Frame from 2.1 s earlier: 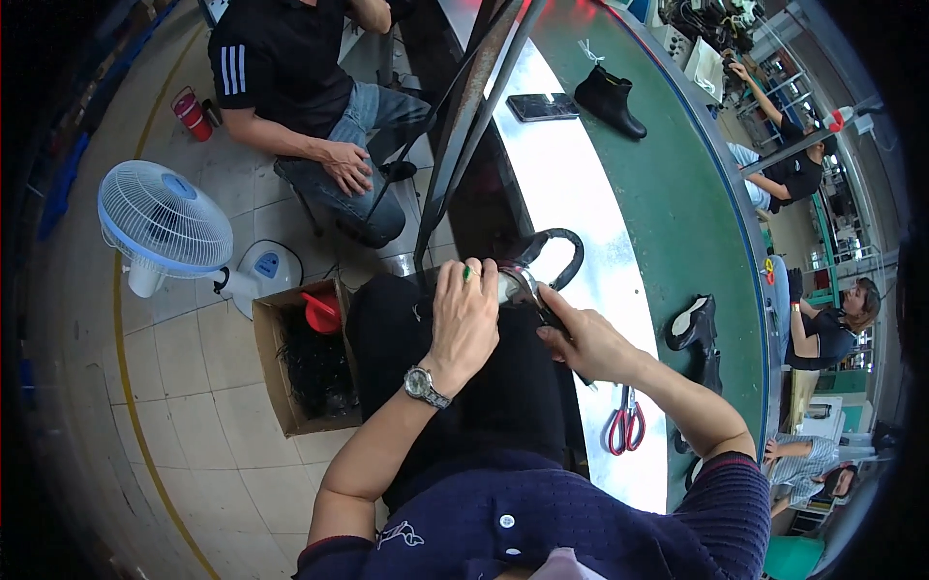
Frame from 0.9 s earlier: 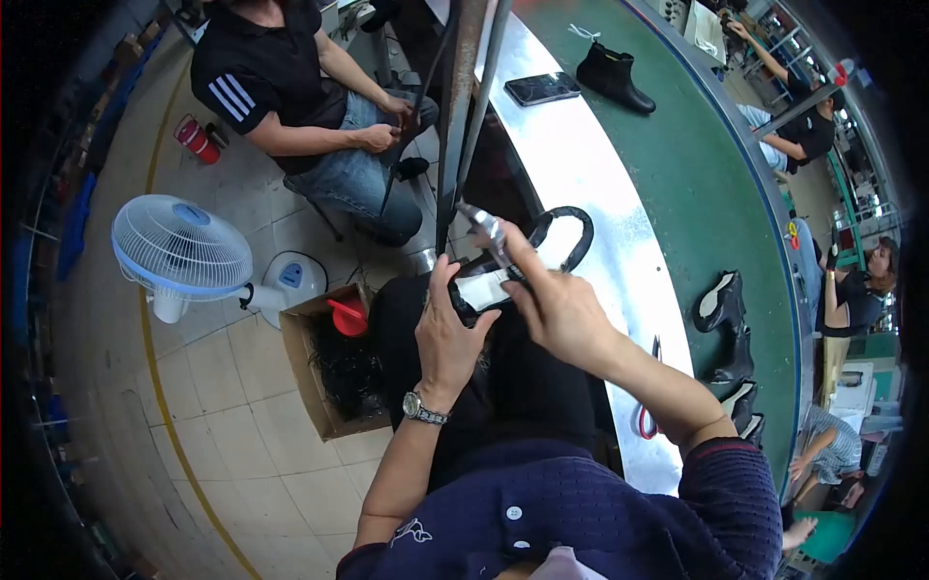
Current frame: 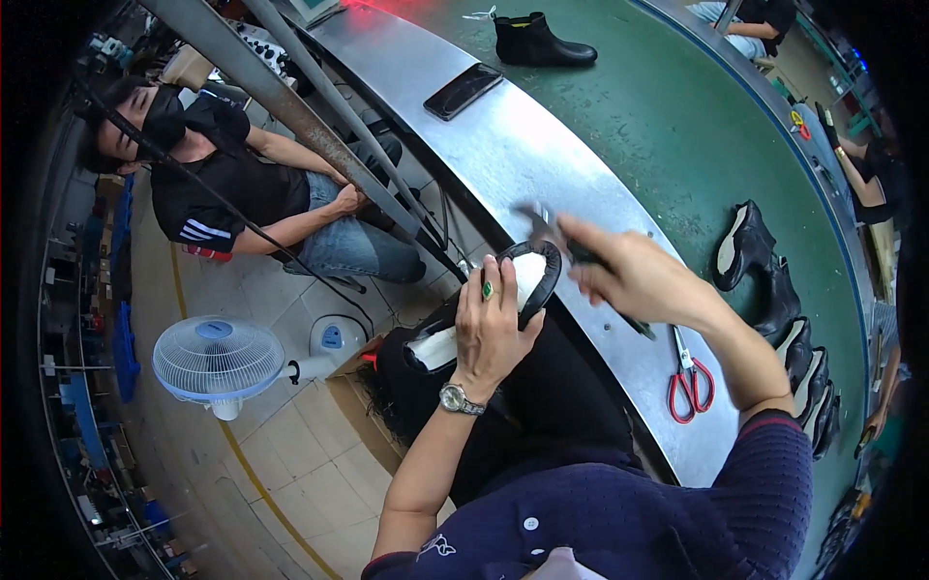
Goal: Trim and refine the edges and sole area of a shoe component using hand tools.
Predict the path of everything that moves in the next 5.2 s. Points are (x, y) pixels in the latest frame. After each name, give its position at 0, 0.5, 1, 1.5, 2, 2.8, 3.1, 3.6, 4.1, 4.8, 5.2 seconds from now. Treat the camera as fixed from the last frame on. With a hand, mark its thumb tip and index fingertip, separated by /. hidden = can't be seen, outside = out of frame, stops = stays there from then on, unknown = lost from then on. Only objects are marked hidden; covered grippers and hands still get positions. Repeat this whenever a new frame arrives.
black ankle boot with white insole: (482, 307) (484, 312) (491, 328) (429, 385) (457, 382) (463, 383) (468, 383) (468, 389) (464, 389) (467, 380) (475, 377)
green-handled lasting pliers: (578, 258) (557, 286) (567, 282) (506, 410) (482, 411) (439, 335) (454, 342) (445, 346) (446, 383) (461, 438) (476, 446)
left hand: (535, 315)/(503, 262) (544, 322)/(515, 304) (545, 351)/(513, 337) (405, 400)/(408, 411) (461, 417)/(434, 388) (446, 372)/(447, 331) (449, 376)/(447, 332) (456, 386)/(448, 335) (455, 403)/(454, 359) (499, 435)/(454, 372) (506, 436)/(485, 384)
right hand: (572, 283)/(555, 234) (560, 292)/(549, 239) (565, 325)/(553, 263) (521, 430)/(494, 385) (502, 427)/(461, 391) (474, 346)/(420, 327) (480, 351)/(426, 330) (470, 371)/(418, 344) (479, 392)/(424, 371) (488, 436)/(426, 418) (500, 440)/(432, 433)

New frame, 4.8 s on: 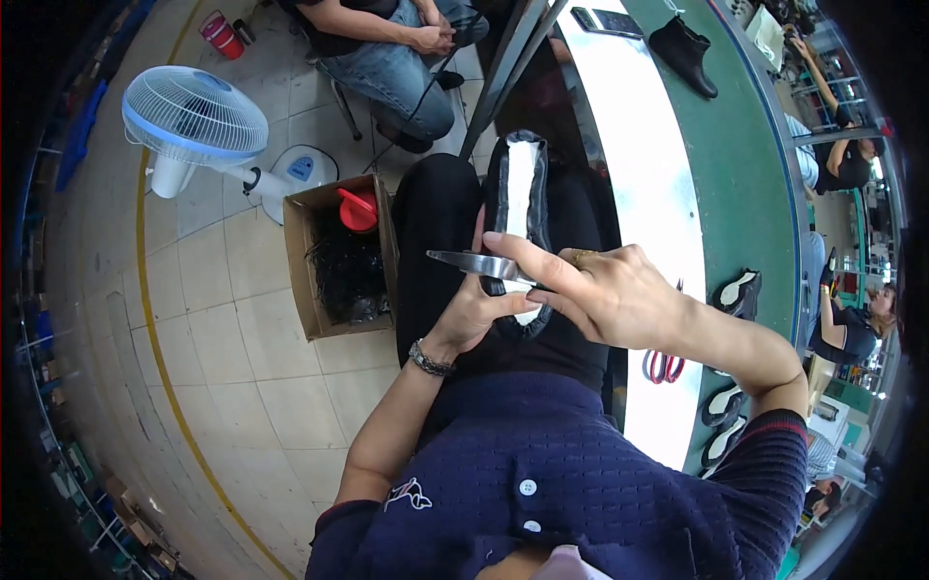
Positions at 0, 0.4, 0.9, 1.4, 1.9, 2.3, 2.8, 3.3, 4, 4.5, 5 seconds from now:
black ankle boot with white insole: (518, 232) (527, 233) (523, 237) (528, 232) (535, 232) (555, 217) (573, 291) (565, 293) (555, 292) (552, 268) (661, 229)
green-handled lasting pliers: (525, 275) (539, 291) (541, 275) (555, 277) (633, 203) (648, 295) (606, 349) (610, 357) (612, 336) (657, 281) (663, 283)
left hand: (531, 303)/(495, 222) (534, 309)/(524, 248) (544, 314)/(499, 224) (532, 315)/(506, 229) (530, 233)/(518, 202) (549, 303)/(506, 195) (577, 290)/(553, 230) (575, 262)/(529, 208) (563, 254)/(518, 206) (551, 227)/(524, 202) (587, 133)/(589, 152)
right hand: (549, 289)/(505, 232) (556, 299)/(504, 252) (568, 294)/(525, 240) (568, 292)/(529, 240) (638, 209)/(615, 192) (622, 312)/(619, 297) (587, 335)/(588, 371) (578, 352)/(603, 386) (573, 331)/(606, 355) (656, 292)/(659, 265) (633, 328)/(656, 257)

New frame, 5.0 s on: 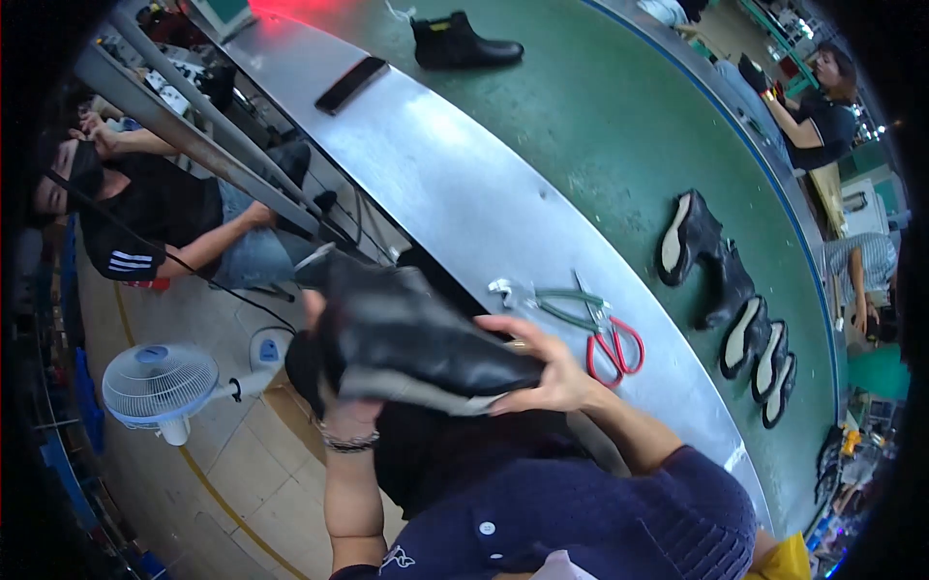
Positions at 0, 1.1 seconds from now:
black ankle boot with white insole: (414, 341) (559, 93)
left hand: (313, 303)/(365, 274) (373, 265)/(407, 244)
right hand: (497, 407)/(484, 320) (422, 50)/(438, 43)

